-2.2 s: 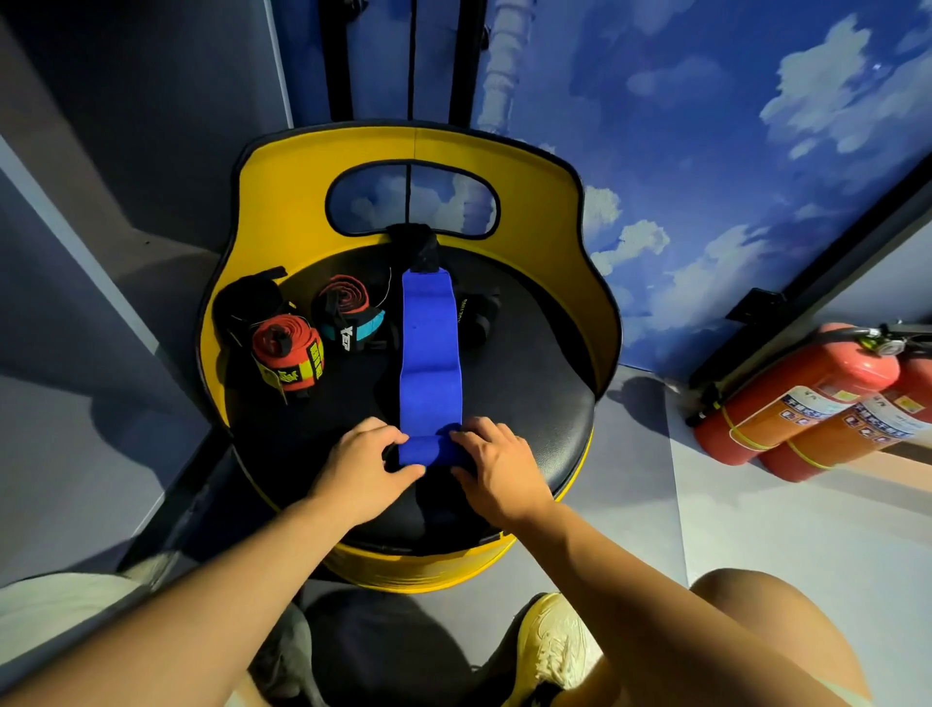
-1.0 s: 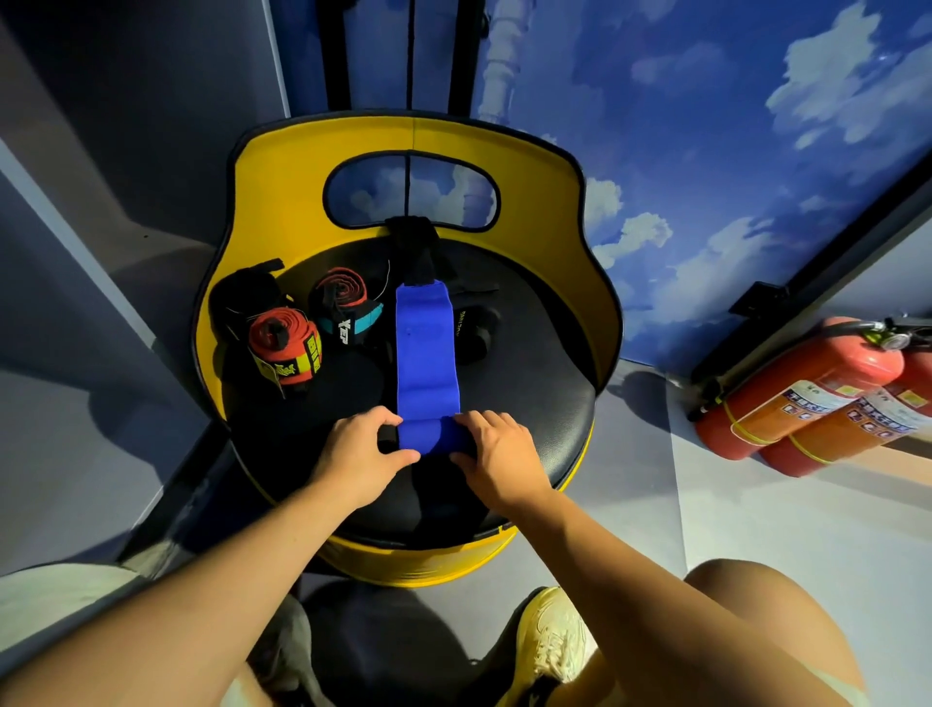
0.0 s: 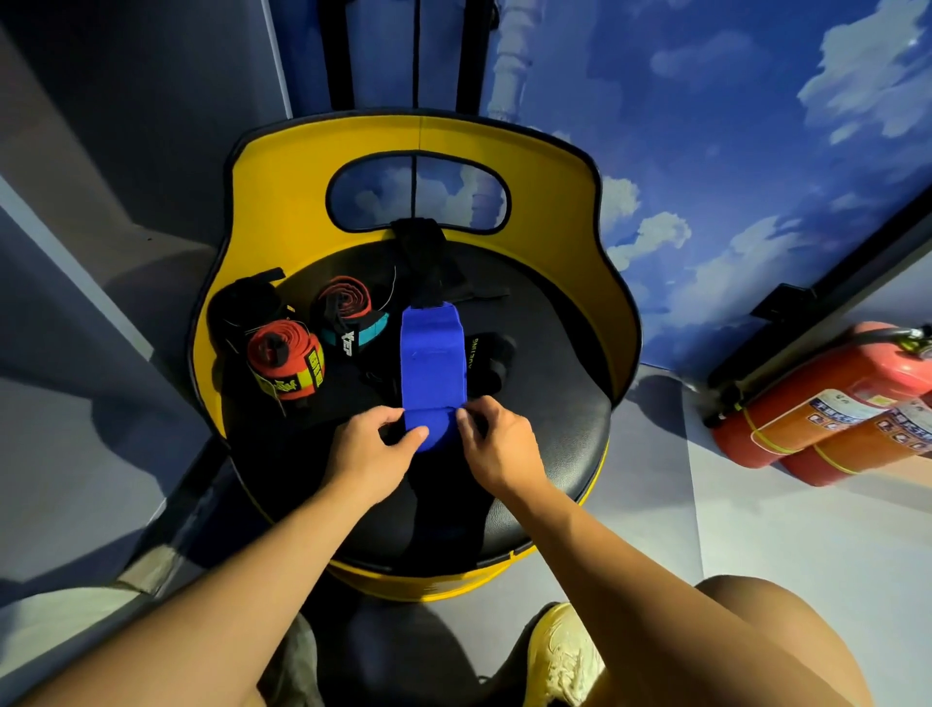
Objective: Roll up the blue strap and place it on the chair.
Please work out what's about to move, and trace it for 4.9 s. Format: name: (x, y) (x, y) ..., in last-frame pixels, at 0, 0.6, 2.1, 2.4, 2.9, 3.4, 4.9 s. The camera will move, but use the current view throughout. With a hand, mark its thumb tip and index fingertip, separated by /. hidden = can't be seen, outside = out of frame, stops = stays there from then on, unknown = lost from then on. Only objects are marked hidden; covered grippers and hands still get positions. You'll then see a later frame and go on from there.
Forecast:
blue wrist strap: (433, 382) (437, 397) (418, 331) (413, 320) (410, 317) (414, 318) (427, 418)
black XUEYING wrist strap: (489, 360) (489, 360) (491, 371) (481, 361) (465, 355) (524, 316) (528, 321)
left hand: (421, 426)/(404, 411) (413, 442)/(415, 438) (394, 325)/(390, 343) (387, 317)/(388, 338) (384, 313)/(389, 335) (388, 319)/(391, 339) (408, 436)/(392, 441)
right hand: (459, 413)/(464, 411) (449, 433)/(460, 420) (473, 415)/(477, 399) (466, 438)/(467, 384) (445, 415)/(441, 375) (495, 358)/(500, 327) (443, 483)/(449, 433)

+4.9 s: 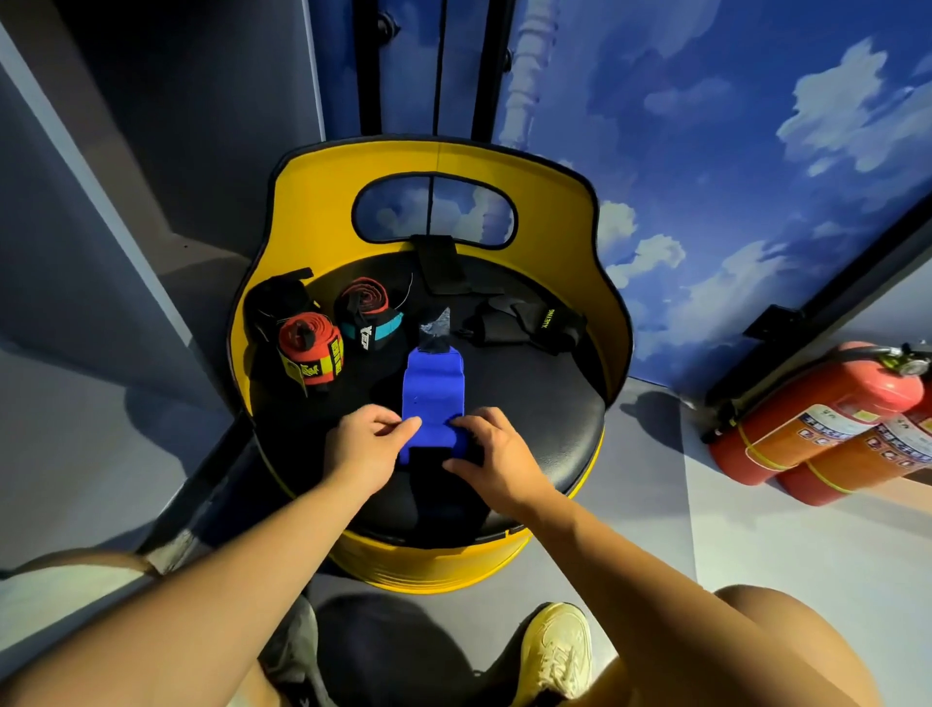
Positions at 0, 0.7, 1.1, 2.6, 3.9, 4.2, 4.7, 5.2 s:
blue wrist strap: (434, 404) (436, 378) (437, 397) (442, 350) (476, 364) (469, 360) (457, 343) (420, 297)
left hand: (416, 418)/(402, 423) (421, 378)/(407, 379) (425, 445)/(406, 400) (422, 357)/(423, 334) (451, 394)/(453, 347) (448, 386)/(445, 345) (439, 373)/(431, 344) (410, 316)/(388, 301)
right hand: (446, 463)/(453, 419) (454, 387)/(468, 389) (457, 445)/(470, 406) (462, 366)/(472, 340) (498, 298)/(513, 316) (516, 281)/(529, 314) (503, 271)/(503, 293) (469, 316)/(468, 311)

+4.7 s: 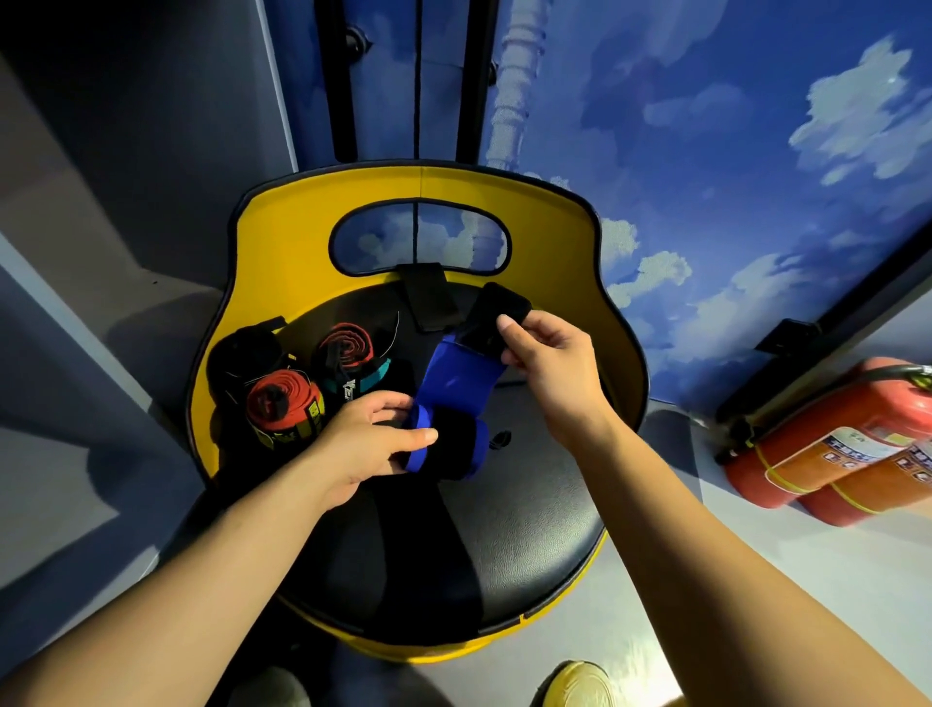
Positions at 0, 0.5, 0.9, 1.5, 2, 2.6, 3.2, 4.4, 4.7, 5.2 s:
blue wrist strap: (453, 405) (407, 356) (426, 345) (439, 342) (467, 369) (465, 376) (459, 405) (448, 361) stops
left hand: (434, 439)/(423, 403) (397, 374)/(371, 356) (394, 354)/(399, 341) (408, 361)/(420, 359) (433, 398)/(433, 360) (437, 392)/(432, 364) (439, 417)/(429, 383) (410, 348)/(405, 329) (442, 370)/(434, 324) (440, 382)/(427, 342)
right hand: (502, 321)/(504, 346) (465, 379)/(464, 375) (459, 396)/(486, 381) (465, 376)/(463, 391) (459, 362)/(445, 373) (471, 358)/(453, 363) (505, 334)/(486, 330) (449, 364)/(455, 352) (468, 361)/(461, 356) (447, 370)/(458, 366)

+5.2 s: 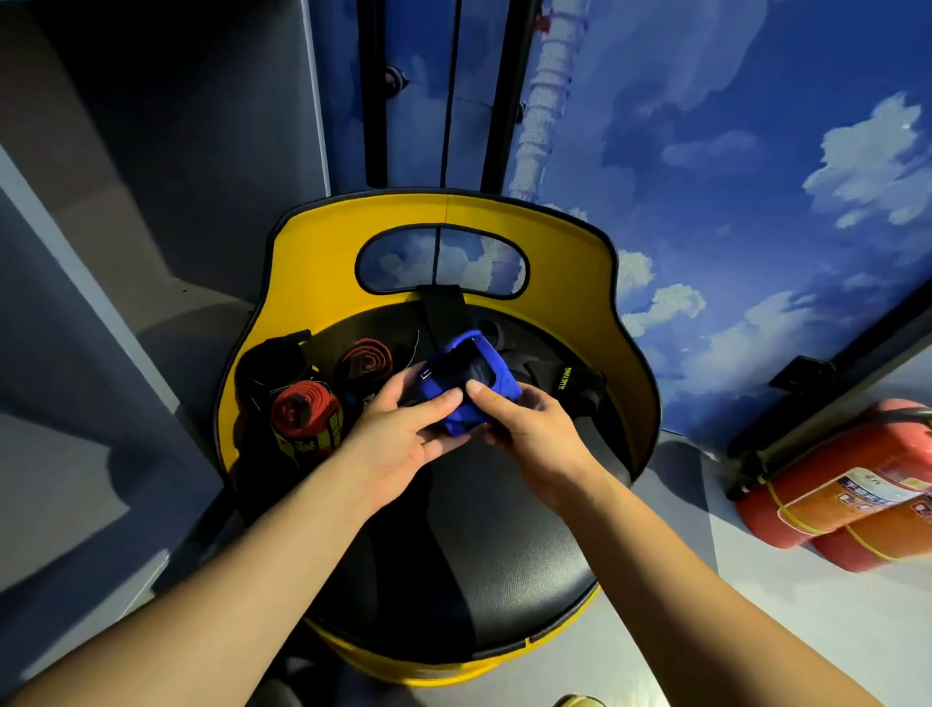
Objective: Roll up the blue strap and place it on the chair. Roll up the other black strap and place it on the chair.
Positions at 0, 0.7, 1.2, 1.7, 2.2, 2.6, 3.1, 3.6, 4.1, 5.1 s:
blue wrist strap: (469, 383) (459, 455) (458, 458) (460, 451) (419, 429) (374, 425) (370, 417) (378, 427) stops
left hand: (460, 399)/(448, 361) (445, 492)/(419, 430) (448, 494)/(425, 435) (445, 492)/(423, 429) (410, 467)/(385, 423) (373, 462)/(349, 432) (369, 446)/(338, 429) (380, 434)/(373, 437) (498, 416)/(504, 420) (540, 387)/(541, 374)
right hand: (468, 388)/(476, 386) (449, 505)/(480, 437) (461, 513)/(483, 458) (454, 503)/(477, 451) (441, 473)/(449, 430) (404, 459)/(406, 415) (402, 448)/(402, 403) (422, 442)/(428, 421) (551, 428)/(552, 432) (545, 391)/(560, 359)

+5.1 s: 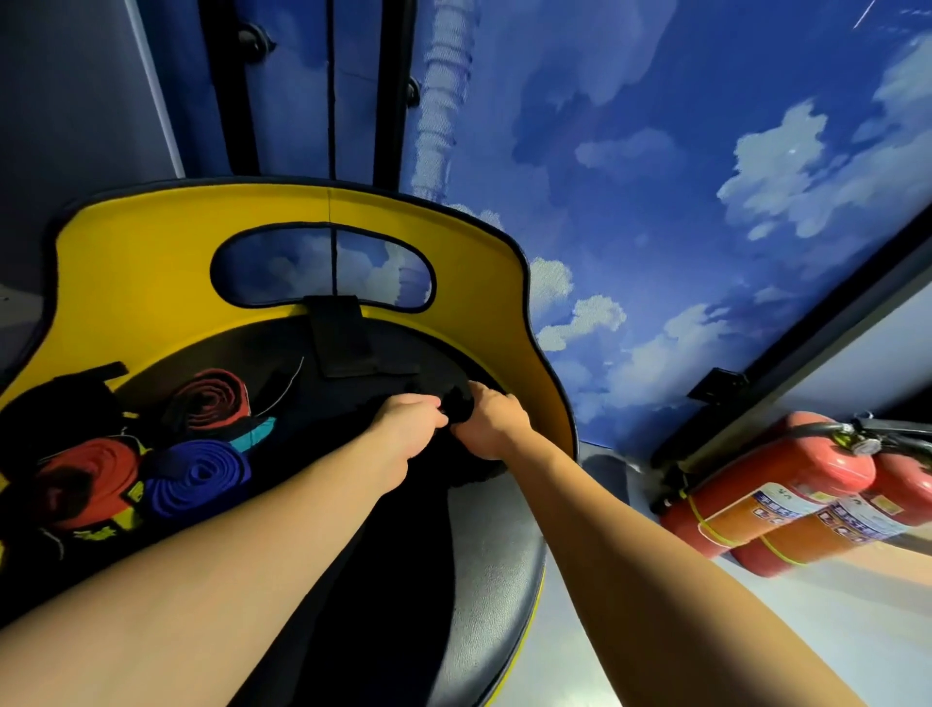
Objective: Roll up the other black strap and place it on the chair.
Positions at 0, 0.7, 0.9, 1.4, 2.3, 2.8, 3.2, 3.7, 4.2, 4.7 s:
black XUEYING wrist strap: (459, 415) (411, 512) (407, 523) (407, 497) (377, 513) (341, 502) (328, 586) outside hidden hidden
left hand: (442, 422)/(445, 404) (383, 489)/(378, 455) (377, 504)/(372, 474) (344, 418)/(325, 397) (315, 394)/(302, 381) (266, 360)/(231, 347) (252, 472)/(241, 475) outside/(106, 289) unknown
right hand: (451, 424)/(470, 384) (429, 440)/(435, 453) (419, 440)/(436, 462) (428, 420)/(439, 418) (407, 426)/(414, 414) (480, 373)/(498, 376) unknown

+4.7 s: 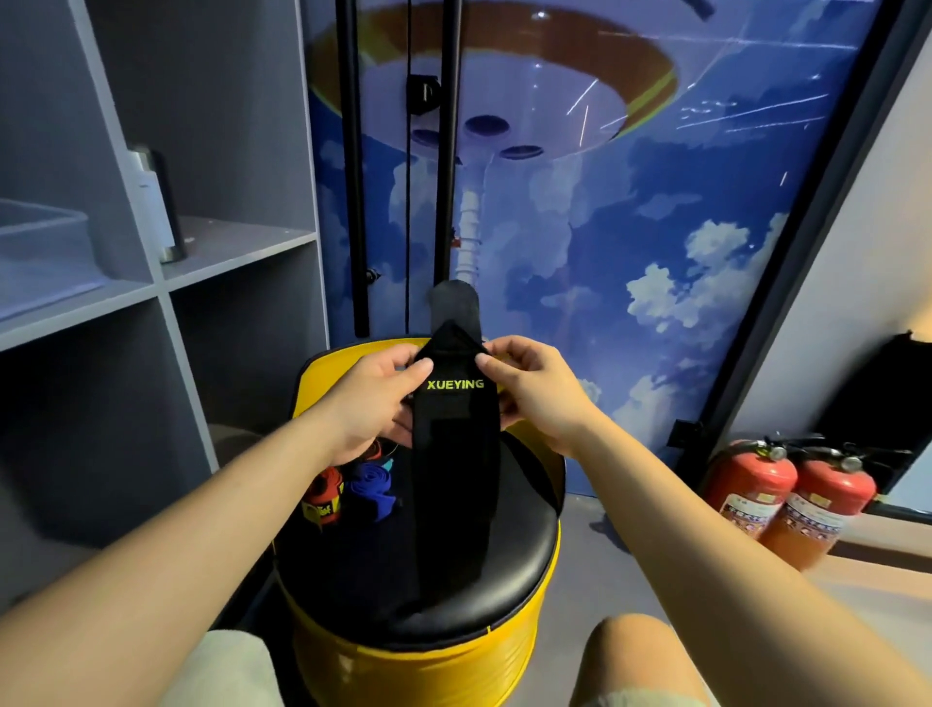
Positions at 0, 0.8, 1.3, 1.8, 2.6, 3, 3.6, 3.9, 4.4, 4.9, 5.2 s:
black XUEYING wrist strap: (454, 452) (428, 503) (404, 479) (401, 471) (404, 484) stops
second black XUEYING wrist strap: (417, 411) (417, 411) (417, 411) (419, 414) (432, 431) (432, 432) (440, 448) (441, 449) (449, 469) (456, 477) (460, 466)
left hand: (432, 361)/(451, 364) (415, 433)/(417, 436) (388, 426)/(391, 424) (386, 421)/(388, 419) (389, 423)/(389, 420) (390, 423)/(388, 422) (396, 428)/(395, 425) (392, 427)/(392, 424) (392, 427)/(394, 424) (395, 430)/(397, 429) (392, 435)/(390, 430)
right hand: (478, 357)/(475, 361) (436, 429)/(435, 427) (438, 436)/(437, 434) (419, 452)/(419, 432) (449, 467)/(458, 475) (433, 474)/(436, 455) (449, 497)/(462, 507) (446, 468)/(455, 458) (428, 450)/(451, 433) (442, 438)/(440, 443) (453, 425)/(446, 423)

